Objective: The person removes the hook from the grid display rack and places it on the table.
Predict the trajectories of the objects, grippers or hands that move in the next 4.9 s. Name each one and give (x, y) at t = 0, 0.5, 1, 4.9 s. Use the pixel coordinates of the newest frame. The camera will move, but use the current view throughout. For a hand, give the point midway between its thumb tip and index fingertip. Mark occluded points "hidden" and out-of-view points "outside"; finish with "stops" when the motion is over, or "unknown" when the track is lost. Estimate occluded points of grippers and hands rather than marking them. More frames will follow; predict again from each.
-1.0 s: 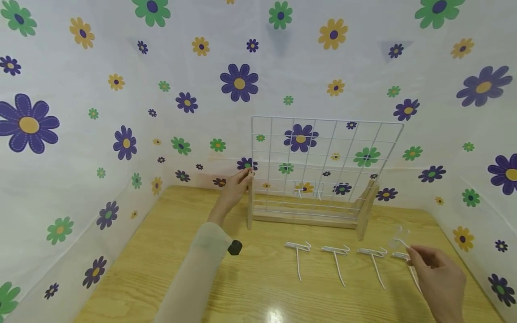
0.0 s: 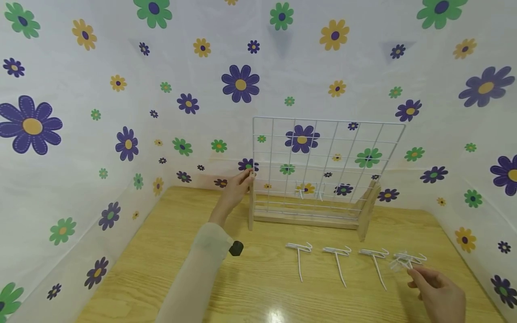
short white wire hook: (402, 263) (401, 270) (399, 277) (403, 282)
right hand: (404, 265) (403, 271) (401, 276) (401, 277)

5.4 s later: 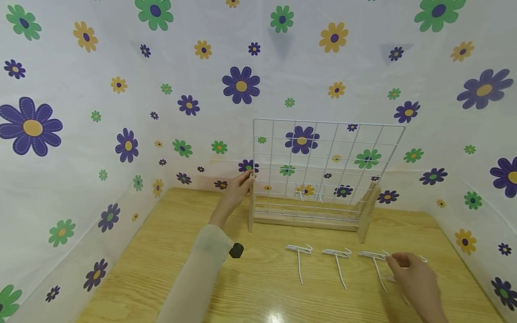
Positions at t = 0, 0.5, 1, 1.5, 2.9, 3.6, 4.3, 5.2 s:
short white wire hook: (319, 194) (319, 194) (319, 194) (319, 194) (319, 193) (320, 190) (324, 186) (360, 188)
right hand: (387, 253) (363, 234) (342, 215) (327, 206) (320, 194) (323, 192) (328, 190) (366, 194)

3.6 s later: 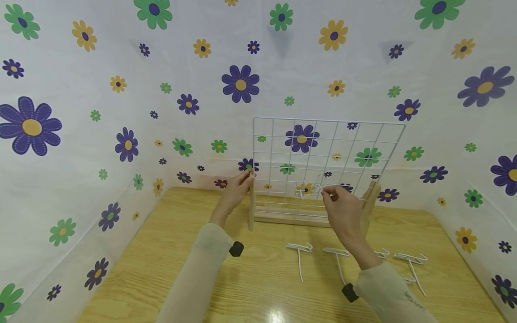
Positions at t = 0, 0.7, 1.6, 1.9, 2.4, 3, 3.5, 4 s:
short white wire hook: (320, 188) (324, 185) (360, 187) (372, 192) (386, 208) (389, 236) (383, 250) (379, 258)
right hand: (323, 191) (328, 189) (366, 193) (379, 200) (392, 214) (394, 242) (388, 254) (384, 261)

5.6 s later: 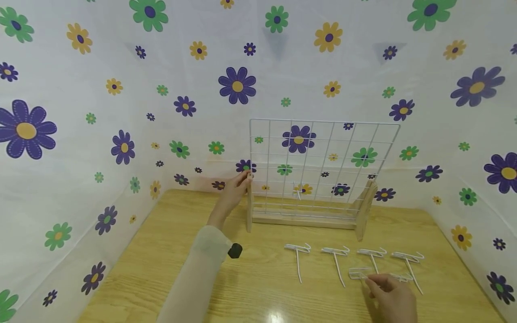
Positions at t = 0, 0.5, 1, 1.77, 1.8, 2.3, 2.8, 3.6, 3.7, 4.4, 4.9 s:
right hand: (365, 276) (364, 280) (362, 283) (362, 289) (362, 289) (361, 289) (361, 277) (335, 239) (332, 235) (321, 214) (309, 203)

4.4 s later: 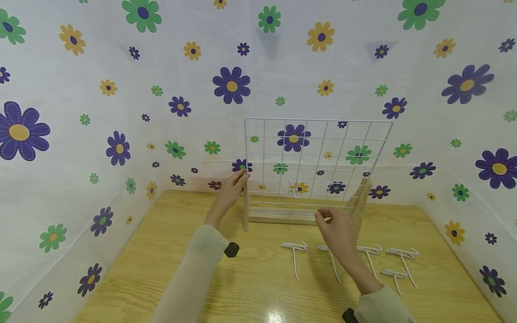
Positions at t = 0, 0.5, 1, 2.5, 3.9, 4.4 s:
short white wire hook: (294, 190) (294, 190) (294, 190) (295, 184) (319, 187) (331, 198)
right hand: (316, 212) (305, 201) (297, 197) (299, 186) (324, 192) (336, 205)

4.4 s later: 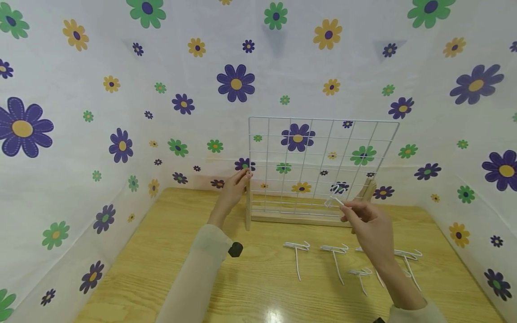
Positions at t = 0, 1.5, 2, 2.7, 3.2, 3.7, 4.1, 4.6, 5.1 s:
short white wire hook: (335, 198) (340, 235) (332, 244) (322, 258) (318, 262) stops
right hand: (340, 206) (344, 243) (337, 252) (326, 261) (322, 263) (321, 264) (321, 265) (319, 272) (317, 279)

